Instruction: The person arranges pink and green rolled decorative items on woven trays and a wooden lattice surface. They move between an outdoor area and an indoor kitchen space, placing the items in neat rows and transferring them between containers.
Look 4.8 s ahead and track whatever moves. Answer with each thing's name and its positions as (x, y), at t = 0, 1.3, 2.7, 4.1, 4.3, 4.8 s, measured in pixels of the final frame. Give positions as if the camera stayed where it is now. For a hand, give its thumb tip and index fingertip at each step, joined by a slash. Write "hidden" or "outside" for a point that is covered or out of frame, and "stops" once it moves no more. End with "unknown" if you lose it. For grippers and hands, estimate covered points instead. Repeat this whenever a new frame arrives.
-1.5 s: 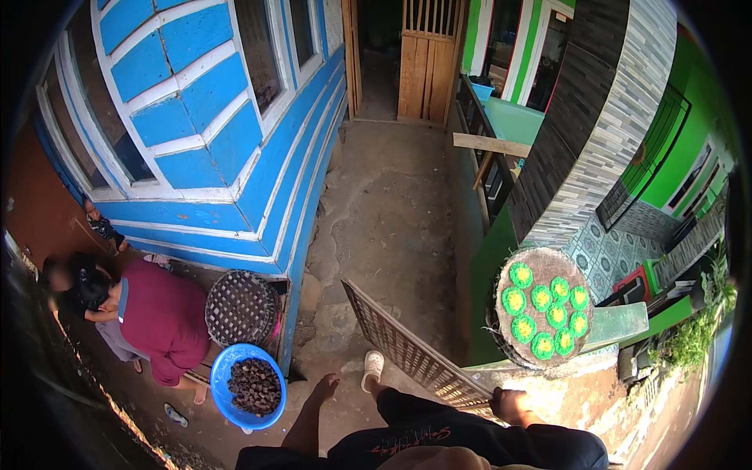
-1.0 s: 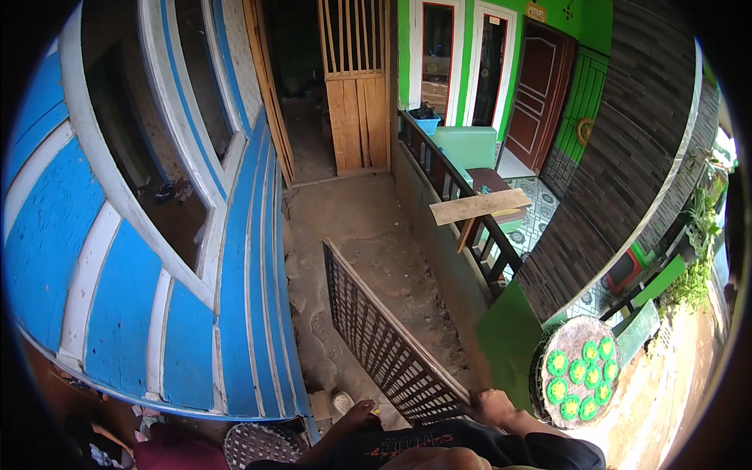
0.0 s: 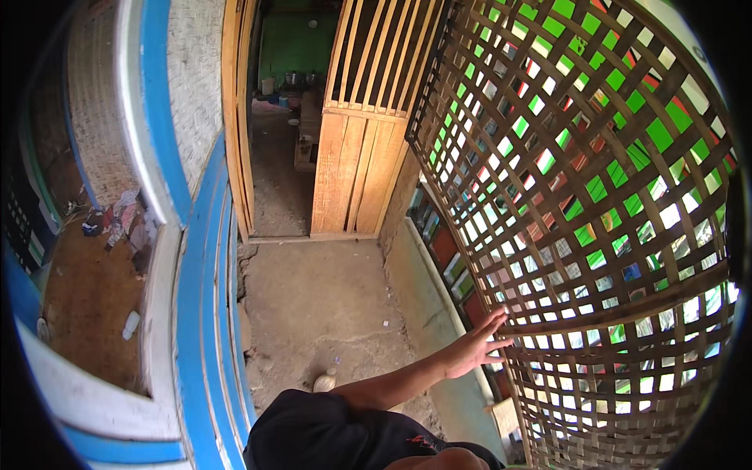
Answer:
woven bamboo lattice rack: (576, 235) (496, 267) (495, 319) stops
left hand: (492, 317)/(503, 308) (499, 243)/(512, 252) (403, 322)/(404, 336) outside outside outside
right hand: (687, 286)/(694, 266) (471, 285)/(477, 274) (414, 401)/(427, 399) unknown

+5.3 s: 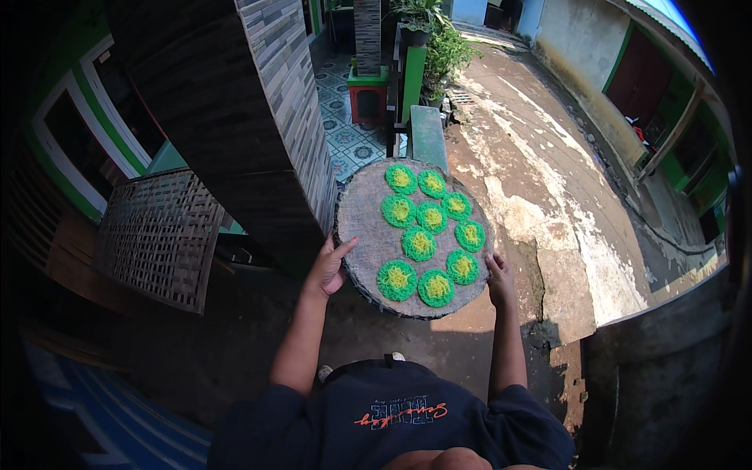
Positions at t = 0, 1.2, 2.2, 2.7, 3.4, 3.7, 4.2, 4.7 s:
round tray of green and yellow crackers: (414, 239) (485, 140) (237, 360) (162, 235) (181, 244) stops
handful of small brown spacers: hidden (414, 253) (414, 253) (414, 253) (414, 253) (411, 247) (400, 213) (392, 210)
left hand: (354, 239)/(354, 223) (356, 113)/(371, 108) (175, 370)/(189, 353) (153, 269)/(155, 263) (355, 278)/(357, 260) (379, 267)/(386, 257) (400, 217)/(401, 206) (396, 209)/(393, 203)
right hand: (487, 257)/(484, 253) (515, 165)/(490, 158) (399, 252)/(393, 250) (446, 279)/(442, 269) (456, 269)/(456, 269) (421, 264)/(433, 255) (465, 213)/(466, 211) (459, 221)/(462, 222)

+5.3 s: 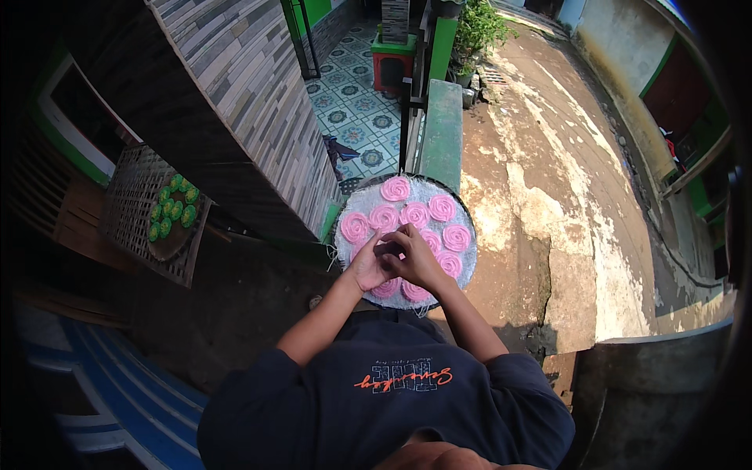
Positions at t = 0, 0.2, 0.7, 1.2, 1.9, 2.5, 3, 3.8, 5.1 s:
dark-rimmed tray of pink crackers: (405, 240) (405, 240) (405, 240) (405, 240) (405, 240) (405, 240) (405, 240) (406, 237) (445, 158)
handful of small brown spacers: (389, 250) (384, 249) (366, 246) (350, 245) (342, 238) (445, 329) outside hidden hidden
left hand: (379, 232)/(397, 240) (371, 230)/(385, 230) (354, 234)/(363, 228) (335, 232)/(345, 226) (329, 225)/(341, 219) (448, 350)/(463, 331) (409, 317)/(418, 310) (336, 247)/(337, 240) (299, 122)/(322, 112)
right hand: (391, 260)/(387, 237) (381, 246)/(379, 229) (408, 198)/(413, 196) (486, 179)/(487, 179) (377, 254)/(374, 245) (464, 324)/(457, 312) outside (450, 283)/(458, 284) (600, 239)/(594, 226)

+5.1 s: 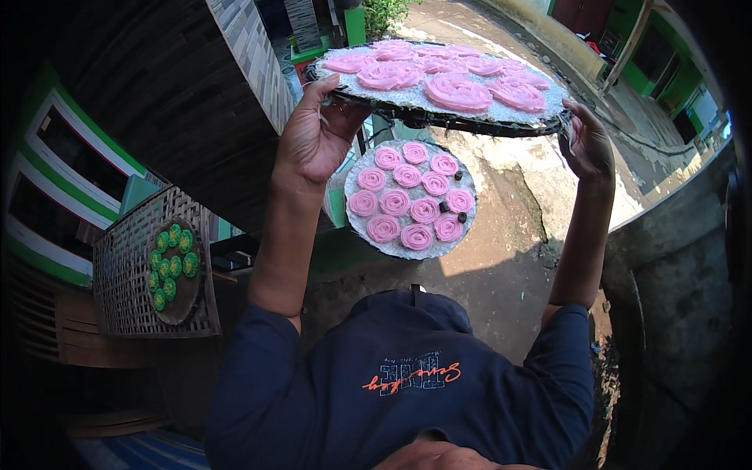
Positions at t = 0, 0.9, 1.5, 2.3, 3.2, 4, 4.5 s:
dark-rimmed tray of pink crackers: (441, 85) (438, 44) (453, 52) (475, 101) (430, 116) (405, 233) (327, 297)
small bunch of brown spacers: (455, 203) (428, 76) hidden hidden hidden hidden hidden
left hand: (330, 78)/(340, 71) (334, 38)/(345, 28) (332, 52)/(347, 40) (361, 90)/(377, 80) (327, 122)/(344, 104) (300, 262)/(311, 235) (250, 346)/(255, 330)
right hand: (568, 102)/(559, 98) (445, 68)/(421, 64) (447, 49)/(430, 42) (439, 63)/(401, 56) (455, 155)/(454, 155) (452, 203)/(455, 200) (447, 200)/(449, 197)

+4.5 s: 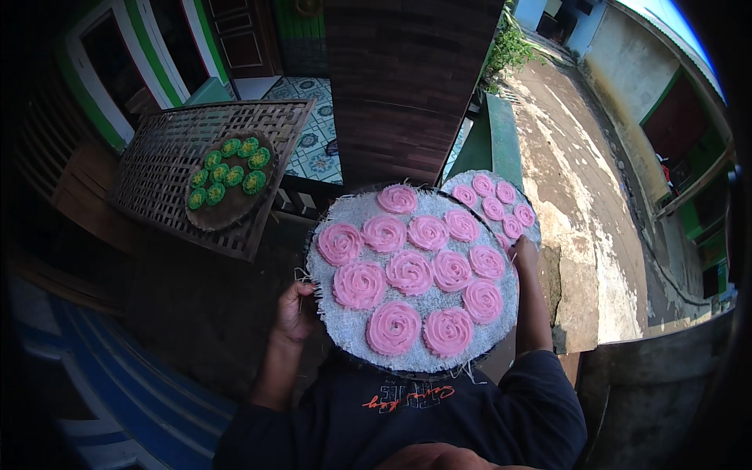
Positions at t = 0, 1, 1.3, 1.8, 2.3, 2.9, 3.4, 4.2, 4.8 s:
dark-rimmed tray of pink crackers: (411, 276) (188, 158) (181, 137) (191, 142) stops
round white cloth with pink crackers: (493, 209) (493, 209) (493, 209) (493, 209) (493, 209) (493, 209) (493, 209) (493, 209) (499, 229)
small bunch of brown spacers: hidden (606, 316) (584, 302) (589, 283) (531, 276) (534, 330) outside hidden hidden
left hand: (312, 286)/(326, 273) (176, 182)/(176, 178) (161, 156)/(164, 169) (166, 207)/(165, 204) (198, 202)/(200, 190) (465, 276)/(472, 267) (516, 285)/(521, 284) (433, 227)/(427, 213) (444, 228)/(436, 223)
right hand: (520, 247)/(522, 246) (608, 306)/(604, 306) (566, 281)/(558, 282) (598, 282)/(593, 269) (529, 274)/(533, 268) (544, 327)/(540, 322) outside (548, 271)/(546, 271) (548, 234)/(548, 236)

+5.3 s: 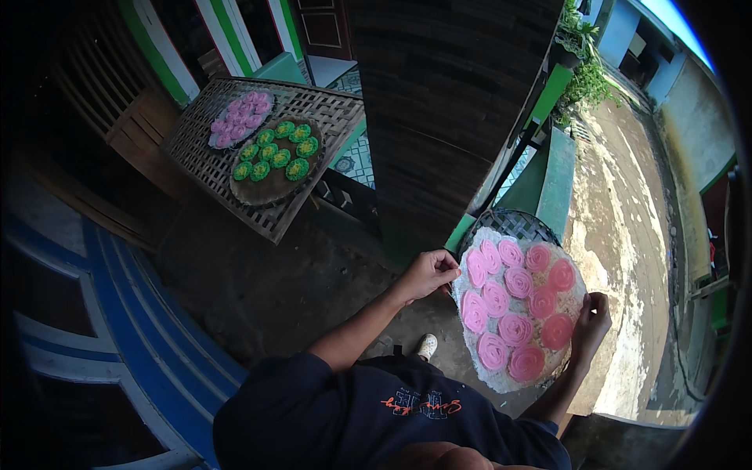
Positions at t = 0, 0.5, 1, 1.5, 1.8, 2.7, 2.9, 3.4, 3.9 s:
round white cloth with pink crackers: (518, 308) (248, 265) (166, 164) (179, 124) (187, 120) (183, 110) stops
pink spiral cracker: (538, 257) (281, 212) (181, 139) (194, 106) (209, 103) (222, 86) stops
pink spiral cracker: (510, 253) (262, 221) (177, 152) (189, 115) (204, 111) (209, 112) (211, 104) (213, 95) (213, 96)
pink spiral cracker: (518, 282) (265, 244) (177, 157) (189, 119) (203, 116) stops
pink spiral cracker: (490, 256) (238, 235) (168, 163) (181, 124) (193, 122) stops
pink spiral cracker: (562, 275) (297, 220) (181, 133) (196, 103) (211, 104) stops
left hand: (456, 271)/(453, 271) (228, 246)/(227, 247) (157, 178)/(157, 179) (172, 140)/(172, 141) (182, 132)/(182, 127) (204, 107)/(207, 106) (207, 99)/(209, 99) (208, 100)/(209, 95) (197, 129)/(199, 126)
right hand: (584, 297)/(584, 300) (346, 236)/(350, 239) (209, 128)/(212, 128) (215, 102)/(220, 102) (226, 106)/(229, 105) (223, 85)/(228, 81) (218, 87)/(221, 80) (209, 121)/(214, 117) (208, 112)/(213, 109)

